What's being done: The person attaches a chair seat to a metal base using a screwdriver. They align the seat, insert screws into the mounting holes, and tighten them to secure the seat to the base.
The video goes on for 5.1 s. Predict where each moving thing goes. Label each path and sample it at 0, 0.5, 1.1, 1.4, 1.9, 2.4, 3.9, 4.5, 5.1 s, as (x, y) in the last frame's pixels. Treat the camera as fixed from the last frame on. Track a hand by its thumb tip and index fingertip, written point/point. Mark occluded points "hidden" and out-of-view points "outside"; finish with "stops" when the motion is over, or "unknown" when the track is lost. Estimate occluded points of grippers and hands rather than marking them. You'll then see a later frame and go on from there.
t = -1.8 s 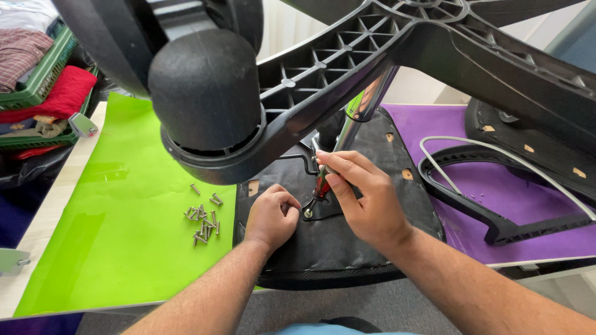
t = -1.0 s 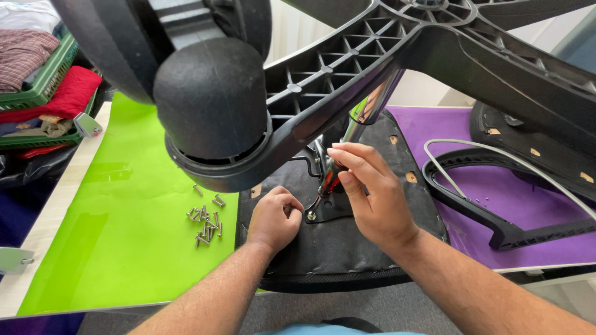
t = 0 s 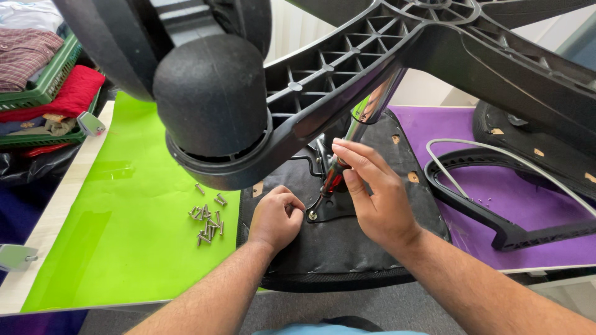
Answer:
red and black screwdriver: (331, 181) (330, 182) (406, 180) (397, 201) hidden hidden hidden (398, 199) (397, 200)
left hand: (296, 209)/(301, 212) (297, 209)/(300, 213) (305, 211)/(305, 210) (308, 211)/(306, 212) (305, 211)/(303, 211) (315, 203)/(312, 200) (325, 189)/(320, 189) (306, 219)/(306, 213) (308, 217)/(307, 215)
right hand: (342, 173)/(336, 152) (336, 174)/(333, 153) (424, 142)/(411, 144) (379, 209)/(387, 204) (375, 200)/(380, 203) (371, 201)/(379, 200) (372, 201)/(380, 202) (382, 209)/(380, 205) (382, 211)/(382, 207)

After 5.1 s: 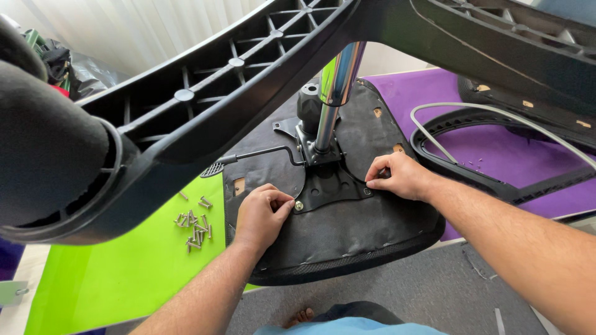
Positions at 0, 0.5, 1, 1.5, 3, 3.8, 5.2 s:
left hand: (292, 204)/(291, 202) (292, 203)/(292, 204) (292, 202)/(292, 202) (292, 202)/(291, 202) (292, 204)/(289, 204) (292, 203)/(291, 202) (210, 233)/(203, 225)

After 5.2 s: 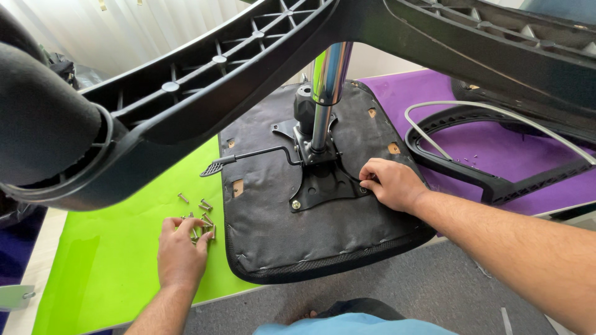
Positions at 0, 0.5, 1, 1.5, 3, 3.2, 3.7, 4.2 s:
red and black screwdriver: hidden hidden (400, 169) (436, 244) hidden hidden (421, 213) (417, 161)
silver screw: hidden (197, 219) (231, 205) (353, 201) (361, 194) (364, 195) stops
left hand: (208, 235)/(201, 228) (201, 220)/(197, 221) (233, 208)/(228, 196) (356, 205)/(346, 196) (299, 194)/(297, 196) (297, 197)/(295, 199) (295, 201)/(293, 199) (340, 207)/(333, 195)
right hand: (363, 184)/(365, 180) (363, 185)/(367, 180) (379, 177)/(381, 174) (361, 204)/(357, 199) (364, 195)/(365, 194) (364, 196)/(367, 191) (395, 180)/(390, 165) (424, 137)/(426, 132)

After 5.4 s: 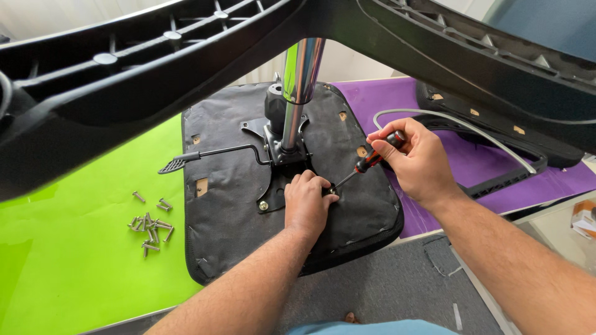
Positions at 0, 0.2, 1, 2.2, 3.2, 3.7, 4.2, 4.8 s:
red and black screwdriver: (369, 161) (368, 160) (372, 158) (364, 158) (374, 164) (362, 168) (361, 170) (364, 174)
left hand: (336, 198)/(328, 187) (335, 198)/(329, 189) (335, 196)/(329, 192) (335, 195)/(329, 190) (309, 192)/(303, 181) (230, 194)/(227, 189) stops
right hand: (375, 141)/(378, 137) (373, 142)/(376, 137) (379, 139)/(382, 133) (370, 154)/(368, 142) (382, 152)/(389, 150) (365, 153)/(375, 151) (361, 150)/(366, 140) (373, 171)/(372, 159)

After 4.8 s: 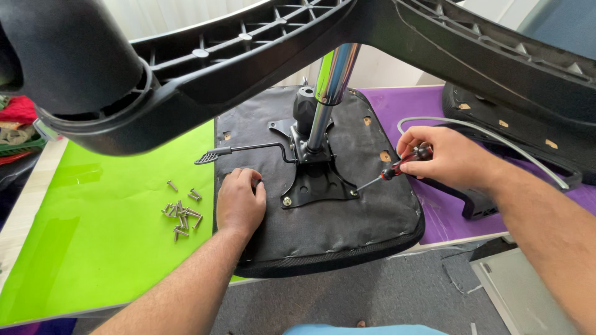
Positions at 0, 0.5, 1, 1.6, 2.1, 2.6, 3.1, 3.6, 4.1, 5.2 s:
red and black screwdriver: (393, 170) (387, 167) (388, 168) (383, 167) (387, 166) (386, 165) (384, 166) (387, 164) (387, 163) (384, 159)
right hand: (403, 168)/(401, 156) (390, 160)/(390, 144) (398, 158)/(399, 150) (385, 157)/(393, 155) (392, 151)/(400, 148) (387, 149)/(396, 145) (385, 153)/(402, 150) (391, 157)/(401, 155) (395, 150)/(409, 151) (390, 134)/(406, 142)

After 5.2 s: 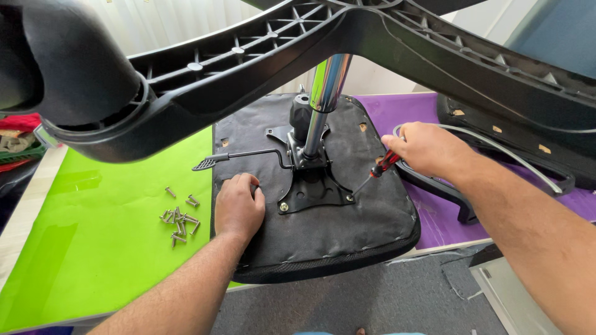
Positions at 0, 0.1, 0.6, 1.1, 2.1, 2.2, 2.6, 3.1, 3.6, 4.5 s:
red and black screwdriver: (381, 166) (382, 167) (377, 166) (380, 170) (384, 173) (379, 175) (367, 173) (370, 169) (374, 170) (377, 167)
right hand: (386, 141)/(402, 148) (386, 144)/(399, 148) (380, 143)/(397, 139) (381, 153)/(389, 152) (382, 156)/(391, 156) (386, 169)/(385, 161) (367, 169)/(370, 166) (368, 157)/(372, 156) (376, 159)/(380, 153) (380, 158)/(383, 140)

